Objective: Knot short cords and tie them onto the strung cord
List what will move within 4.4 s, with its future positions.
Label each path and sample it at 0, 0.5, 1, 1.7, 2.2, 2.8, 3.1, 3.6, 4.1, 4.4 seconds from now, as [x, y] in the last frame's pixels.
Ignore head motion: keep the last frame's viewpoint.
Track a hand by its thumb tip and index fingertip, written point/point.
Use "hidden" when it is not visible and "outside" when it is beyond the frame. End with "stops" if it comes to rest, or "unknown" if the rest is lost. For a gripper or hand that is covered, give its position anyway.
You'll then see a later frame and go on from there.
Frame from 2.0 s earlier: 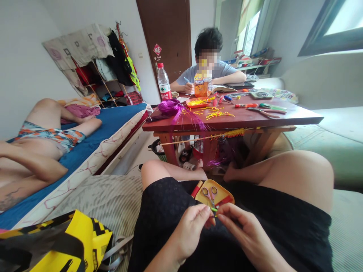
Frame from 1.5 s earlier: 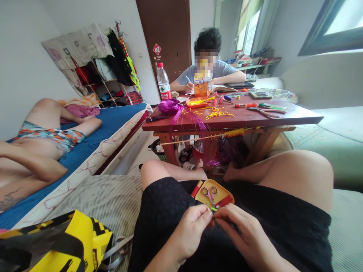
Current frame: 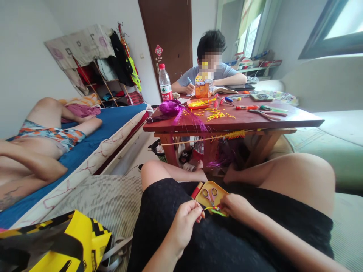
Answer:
green-handled needle tool: [219, 212] [225, 214] [233, 216] [230, 236] [232, 244] [230, 218] [230, 218] [232, 223] [236, 229] [235, 229]
short yellow cord: [207, 209] [208, 208] [210, 216] [208, 217] [210, 216] [212, 214] [211, 213] [211, 214] [211, 216] [208, 212]
left hand: [203, 206]/[203, 217] [204, 206]/[205, 217] [208, 205]/[209, 223] [209, 208]/[206, 226] [213, 216]/[205, 229] [208, 213]/[212, 227] [210, 212]/[208, 230] [208, 213]/[210, 229] [210, 208]/[208, 227] [210, 209]/[207, 225]
right hand: [221, 205]/[224, 209] [214, 205]/[213, 206] [216, 218]/[213, 206] [214, 220]/[206, 223] [224, 230]/[208, 225] [208, 219]/[214, 224] [210, 221]/[216, 227] [210, 219]/[214, 225] stops

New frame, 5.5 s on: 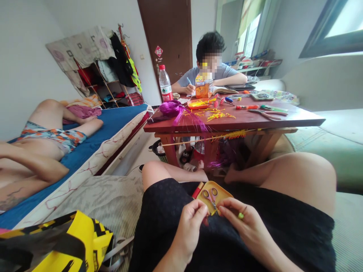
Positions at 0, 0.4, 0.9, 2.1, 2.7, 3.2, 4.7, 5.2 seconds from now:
green-handled needle tool: [240, 215] [237, 223] [227, 214] [280, 184] [259, 193] [253, 192] [234, 240] [219, 230]
red thread spool: [197, 190] [197, 190] [197, 190] [197, 190] [175, 172] [211, 204] outside hidden
left hand: [209, 204]/[211, 217] [219, 210]/[219, 216] [205, 211]/[207, 216] [187, 187]/[187, 188] [181, 173]/[181, 175] [240, 234]/[230, 205] outside [239, 268]/outside
right hand: [217, 207]/[216, 211] [217, 210]/[214, 218] [221, 213]/[214, 206] [276, 172]/[269, 172] [254, 181]/[247, 181] [248, 199]/[242, 212] [229, 213]/[233, 229] [216, 232]/[233, 248]

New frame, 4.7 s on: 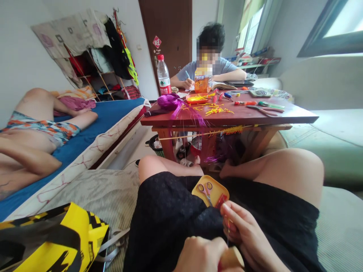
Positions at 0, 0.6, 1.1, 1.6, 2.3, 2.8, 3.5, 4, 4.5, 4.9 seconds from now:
green-handled needle tool: [228, 230] [214, 221] [228, 243] [266, 218] [326, 180] [257, 171] hidden hidden hidden hidden
short yellow cord: hidden hidden hidden hidden hidden hidden [197, 184] [198, 189] [199, 194] [197, 191]
red thread spool: [230, 261] hidden hidden [233, 251] [174, 166] hidden hidden [193, 180] stops
small pink scissors: [206, 191] [206, 191] [206, 191] [206, 191] [206, 191] [206, 191] [206, 191] [204, 189] [227, 183] [216, 213]
left hand: [245, 266]/[221, 267] [232, 256]/[232, 265] unknown
right hand: [223, 205]/[227, 221] [211, 223]/[227, 238] [214, 218]/[225, 237] [227, 201]/[233, 220] [316, 165]/[320, 177] [252, 173]/[252, 188] [210, 193]/[213, 197] [202, 192]/[200, 188] [219, 189]/[214, 194] [213, 222]/[213, 222]

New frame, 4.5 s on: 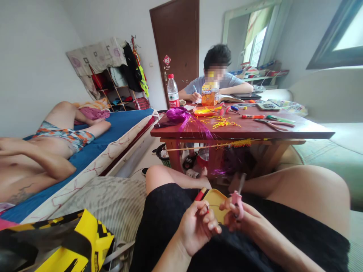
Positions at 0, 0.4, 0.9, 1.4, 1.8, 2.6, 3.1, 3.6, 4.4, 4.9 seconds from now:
short yellow cord: [209, 208] [206, 204] [209, 208] [210, 208] [211, 205] hidden hidden [211, 208] [215, 211] [216, 211]
small pink scissors: [238, 199] [227, 230] [225, 225] [226, 223] [227, 218] [228, 199] [220, 202] stops
red lighter: [233, 218] [233, 218] [233, 218] [233, 218] [233, 218] [233, 218] [230, 211] [226, 205] [228, 221] [230, 222]
left hand: [205, 203]/[202, 215] [204, 201]/[201, 213] [208, 203]/[205, 214] [209, 204]/[205, 215] [210, 203]/[207, 211] [203, 187]/[203, 196] [205, 196]/[203, 205] [210, 203]/[206, 213] [217, 213]/[212, 223] [217, 214]/[213, 222]
right hand: [229, 204]/[224, 209] [223, 240]/[223, 240] [219, 229]/[209, 228] [220, 229]/[211, 231] [219, 220]/[224, 238] [225, 202]/[226, 201] [218, 218]/[215, 212] [226, 212]/[220, 212] [222, 203]/[225, 225] [222, 204]/[226, 227]

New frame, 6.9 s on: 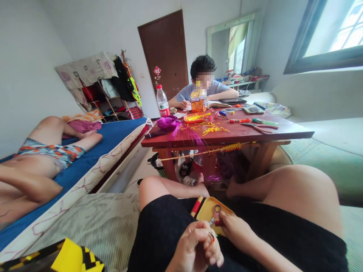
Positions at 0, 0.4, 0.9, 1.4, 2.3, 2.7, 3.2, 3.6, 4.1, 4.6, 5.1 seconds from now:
short yellow cord: [210, 233] [212, 236] hidden hidden hidden hidden hidden hidden [200, 212] [211, 223] [212, 222]
red lighter: [222, 222] [222, 225] [223, 230] [221, 233] [219, 233] [219, 234] [220, 233] [220, 234] [226, 219] hidden hidden
left hand: [209, 231]/[204, 245] [210, 233]/[207, 250] [209, 237]/[204, 252] [207, 234]/[208, 250] [206, 231]/[212, 247] [207, 231]/[211, 245] [206, 230]/[212, 246] [207, 231]/[212, 246] [198, 216]/[201, 232] [204, 225]/[205, 244] [207, 227]/[208, 245]
right hand: [218, 223]/[216, 221] [212, 212]/[217, 226] [218, 211]/[223, 235] [215, 218]/[220, 240] [216, 218]/[219, 237] [216, 219]/[218, 238] [220, 219]/[219, 238] [219, 217]/[219, 238] [224, 227]/[220, 228] [213, 223]/[214, 226] [216, 217]/[218, 225]

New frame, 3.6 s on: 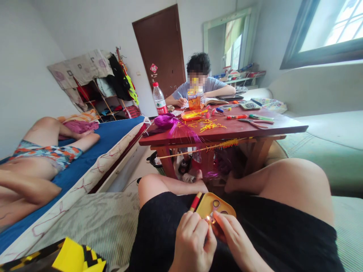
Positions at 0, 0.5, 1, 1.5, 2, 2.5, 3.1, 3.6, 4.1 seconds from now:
short yellow cord: hidden [197, 207] [208, 217] [209, 216] [213, 216] [213, 216] [212, 216] [156, 161] [157, 160]
red lighter: [217, 227] [223, 213] hidden hidden hidden hidden hidden hidden hidden
left hand: [204, 224]/[209, 239] [196, 211]/[199, 226] [201, 219]/[203, 237] [204, 221]/[206, 238] [213, 216]/[210, 224] [212, 215]/[208, 222] [213, 215]/[211, 222] [155, 160]/[157, 160] [159, 158]/[161, 159]
right hand: [216, 211]/[216, 231] [221, 221]/[218, 221] [210, 217]/[211, 220] [213, 211]/[215, 219] [209, 218]/[213, 222] [210, 219]/[212, 224] [210, 218]/[215, 225] [206, 221]/[209, 226] [205, 224]/[208, 230]

